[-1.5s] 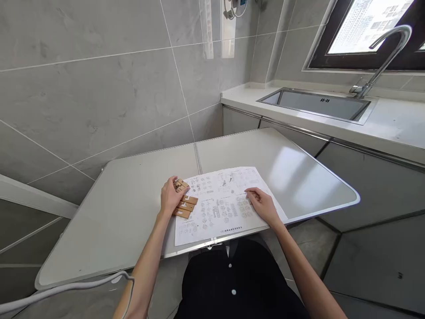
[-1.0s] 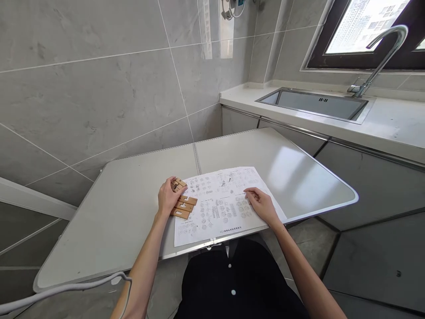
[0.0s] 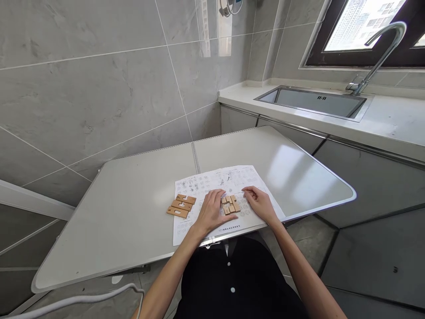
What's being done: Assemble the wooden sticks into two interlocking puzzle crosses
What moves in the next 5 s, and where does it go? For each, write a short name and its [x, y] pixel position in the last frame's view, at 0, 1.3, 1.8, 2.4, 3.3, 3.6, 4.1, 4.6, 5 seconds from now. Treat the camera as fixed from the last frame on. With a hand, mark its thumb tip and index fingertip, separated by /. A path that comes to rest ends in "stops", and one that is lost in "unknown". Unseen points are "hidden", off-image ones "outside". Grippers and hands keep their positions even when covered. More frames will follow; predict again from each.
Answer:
short notched wooden block: [235, 204] [248, 185] [240, 190] [221, 207] [224, 199] [226, 186] [214, 195] [216, 195] [218, 199]
short notched wooden block: [226, 207] [218, 204] [218, 205] [217, 201] [221, 208] [219, 201] [210, 197] [211, 196] [215, 203]
left hand: [238, 219]/[229, 192] [227, 213]/[215, 195] [227, 212]/[215, 195] [227, 214]/[218, 196] [217, 207]/[222, 204] [212, 203]/[215, 198] [209, 201]/[210, 194] [214, 204]/[215, 198] [219, 208]/[219, 204]
right hand: [246, 192]/[243, 192] [252, 189]/[244, 187] [245, 194]/[237, 192] [227, 202]/[227, 213] [225, 204]/[225, 212] [229, 195]/[223, 197] [217, 200]/[218, 201] [219, 197]/[220, 199] [224, 194]/[221, 202]

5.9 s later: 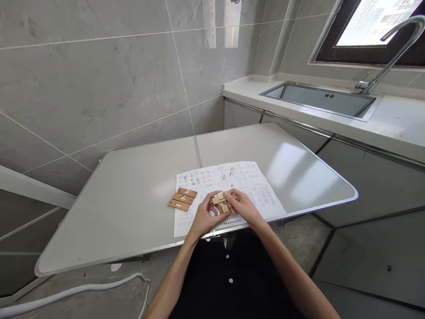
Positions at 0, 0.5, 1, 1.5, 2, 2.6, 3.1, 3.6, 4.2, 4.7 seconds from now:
short notched wooden block: [220, 199] [221, 195] [215, 193] [215, 193] [215, 193] [214, 195] [215, 198] [215, 198] [221, 205] [234, 185]
short notched wooden block: [217, 201] [218, 201] [219, 200] [219, 200] [218, 200] [217, 200] [216, 199] [215, 198] [223, 205] [234, 186]
short notched wooden block: [225, 207] [233, 202] [231, 197] [230, 198] [229, 199] [224, 199] [221, 202] [220, 200] [223, 204] [235, 183]
left hand: [231, 214]/[222, 193] [227, 209]/[218, 191] [225, 205]/[214, 188] [225, 206]/[214, 189] [224, 205]/[213, 189] [225, 207]/[213, 190] [224, 208]/[212, 192] [222, 206]/[215, 192] [230, 217]/[222, 196] [228, 209]/[220, 190]
right hand: [224, 192]/[226, 200] [230, 187]/[229, 194] [230, 198]/[235, 198] [229, 190]/[233, 195] [226, 191]/[225, 190] [224, 194]/[227, 196] [223, 199]/[226, 198] [222, 202]/[222, 200] [227, 199]/[233, 212] [240, 182]/[240, 196]

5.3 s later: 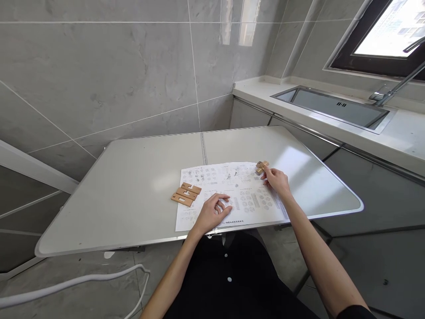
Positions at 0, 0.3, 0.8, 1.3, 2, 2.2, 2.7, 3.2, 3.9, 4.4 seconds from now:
flat slotted wooden slat: [191, 188] [191, 188] [191, 188] [191, 188] [193, 186] [195, 185] [196, 186] [196, 186] [198, 188] [200, 189]
flat slotted wooden slat: [187, 194] [187, 194] [187, 194] [187, 194] [192, 193] [193, 191] [194, 192] [195, 192] [196, 194] [198, 194]
flat slotted wooden slat: [182, 200] [182, 200] [182, 200] [182, 200] [189, 198] [191, 197] hidden hidden hidden hidden
left hand: [232, 207]/[231, 200] [232, 207]/[232, 200] [232, 207]/[232, 202] [231, 205]/[232, 202] [202, 194]/[186, 182] [202, 192]/[190, 180] [201, 191]/[196, 182] [201, 192]/[196, 183] [202, 193]/[197, 184] [204, 194]/[197, 183]
right hand: [265, 168]/[263, 178] [263, 169]/[263, 178] [256, 183]/[256, 196] [250, 192]/[251, 204] stops

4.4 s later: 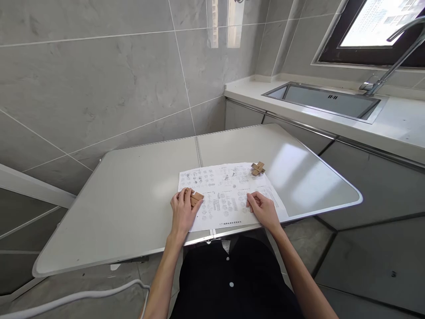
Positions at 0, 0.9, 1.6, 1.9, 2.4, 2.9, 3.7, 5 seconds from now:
flat slotted wooden slat: [196, 195] [238, 206] [236, 203] [237, 197] [220, 212] [220, 221] [219, 223] [240, 190]
flat slotted wooden slat: [193, 201] [233, 210] [227, 205] stops
flat slotted wooden slat: hidden hidden [218, 209] [216, 206] [208, 202] [214, 215] [224, 227] [243, 192]
left hand: [201, 200]/[193, 189] [243, 220]/[239, 190] [228, 221]/[219, 193] [224, 215]/[212, 190] [200, 209]/[206, 187] [209, 230]/[213, 193] [224, 256]/[222, 202] [231, 218]/[223, 191]
right hand: [247, 194]/[249, 205] [247, 194]/[249, 204] [239, 208]/[243, 208] [240, 200]/[246, 210] [228, 213]/[233, 228] [228, 221]/[233, 235] [231, 226]/[230, 239] [246, 195]/[244, 200]

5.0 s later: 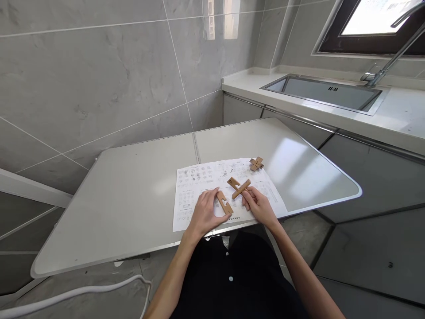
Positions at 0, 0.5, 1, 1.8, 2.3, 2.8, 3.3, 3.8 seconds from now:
flat slotted wooden slat: [238, 187] [230, 190] [234, 196] [232, 195] [232, 196] [241, 187] stops
flat slotted wooden slat: [224, 203] [236, 189] [240, 188] [235, 194] [236, 195] [244, 186] stops
flat slotted wooden slat: [241, 189] [240, 188] [237, 195] [234, 197] [235, 197] [245, 186] stops
left hand: [230, 214]/[221, 188] [240, 204]/[230, 170] [243, 204]/[242, 167] [236, 207]/[242, 176] [238, 209]/[241, 178] [240, 195]/[238, 181] [246, 198]/[243, 189] [250, 192]/[242, 175]

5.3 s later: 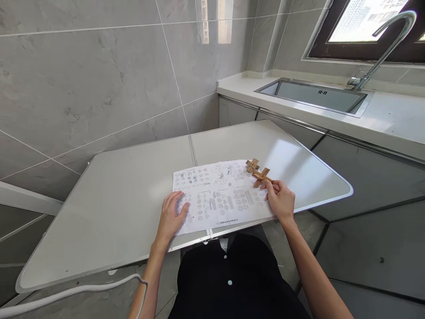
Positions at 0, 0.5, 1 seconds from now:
right hand: [266, 179]/[267, 186] [264, 177]/[265, 186] [254, 189]/[257, 198]

